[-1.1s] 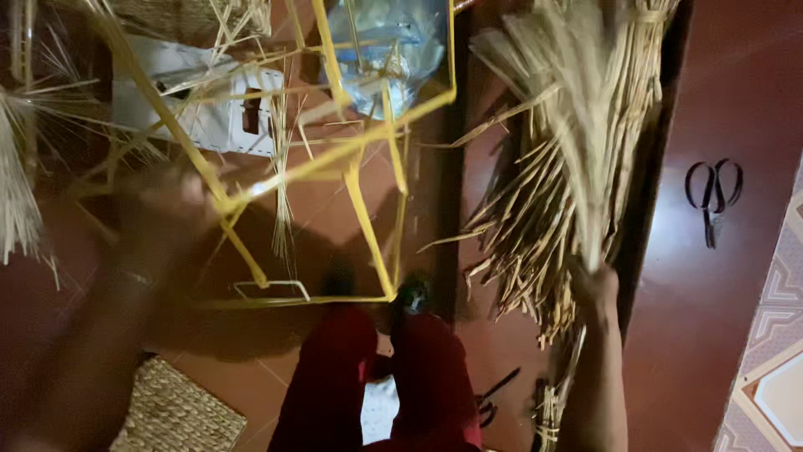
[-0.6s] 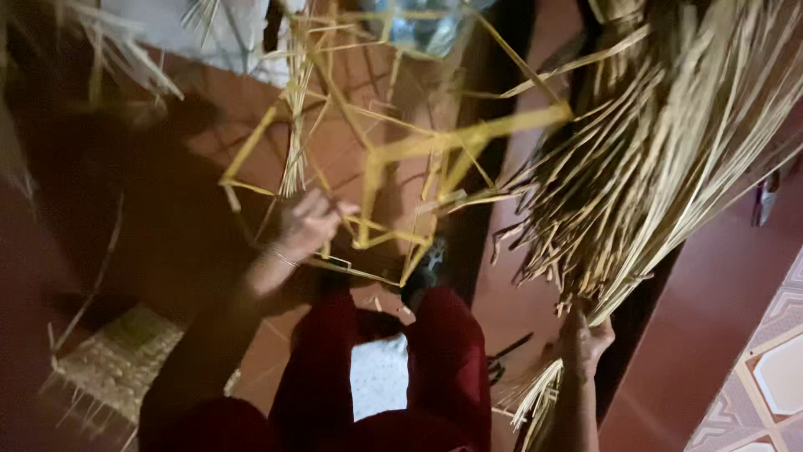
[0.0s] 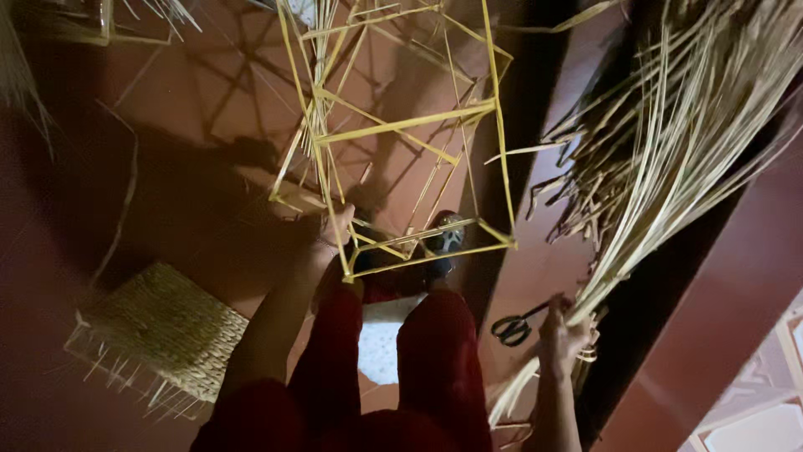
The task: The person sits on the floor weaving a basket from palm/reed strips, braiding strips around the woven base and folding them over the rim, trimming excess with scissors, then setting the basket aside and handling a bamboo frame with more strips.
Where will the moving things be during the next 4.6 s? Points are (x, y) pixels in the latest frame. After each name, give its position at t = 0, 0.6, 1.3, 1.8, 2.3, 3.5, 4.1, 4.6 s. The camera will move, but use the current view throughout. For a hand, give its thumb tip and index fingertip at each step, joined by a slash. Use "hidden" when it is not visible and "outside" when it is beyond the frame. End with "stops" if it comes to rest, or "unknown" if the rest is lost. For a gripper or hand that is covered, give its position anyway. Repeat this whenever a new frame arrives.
yellow box-shaped basket frame: (399, 132) (375, 163) (379, 168) (380, 138) (397, 123) (118, 213) (158, 261) (159, 270)
tied bundle of pale reed strips: (627, 245) (589, 149) (596, 158) (588, 132) (591, 163) (628, 321) (599, 307) (584, 321)
left hand: (360, 202)/(354, 206) (346, 210)/(351, 191) (338, 238)/(341, 210) (324, 236)/(339, 213) (341, 242)/(348, 216) (102, 300)/(104, 277) (143, 321)/(137, 309) (151, 329)/(135, 320)
right hand: (557, 298)/(558, 303) (551, 201)/(563, 193) (571, 198)/(584, 207) (564, 181)/(580, 192) (557, 200)/(570, 199) (581, 326)/(590, 324) (561, 320)/(573, 314) (553, 334)/(556, 326)

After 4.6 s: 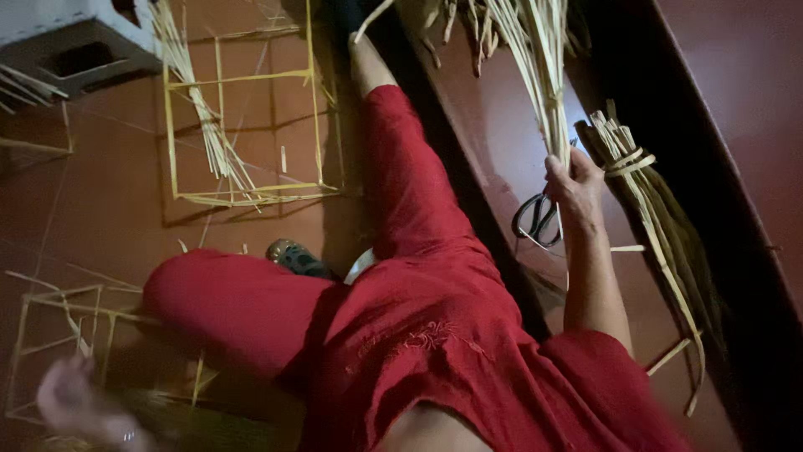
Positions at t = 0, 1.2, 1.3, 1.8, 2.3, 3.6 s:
yellow box-shaped basket frame: (248, 107) (224, 90) (216, 91) (191, 102) (214, 84) (266, 83)
tied bundle of pale reed strips: (550, 100) (584, 120) (572, 122) (540, 100) (532, 52) (532, 52)
left hand: (38, 374)/(17, 373) (278, 139)/(274, 142) (255, 129)/(253, 134) (166, 137)/(166, 135) (153, 212)/(146, 195) (194, 218)/(131, 193)
right hand: (549, 160)/(550, 155) (565, 177)/(586, 162) (552, 178)/(584, 156) (524, 119)/(527, 109) outside (431, 38)/(419, 33)

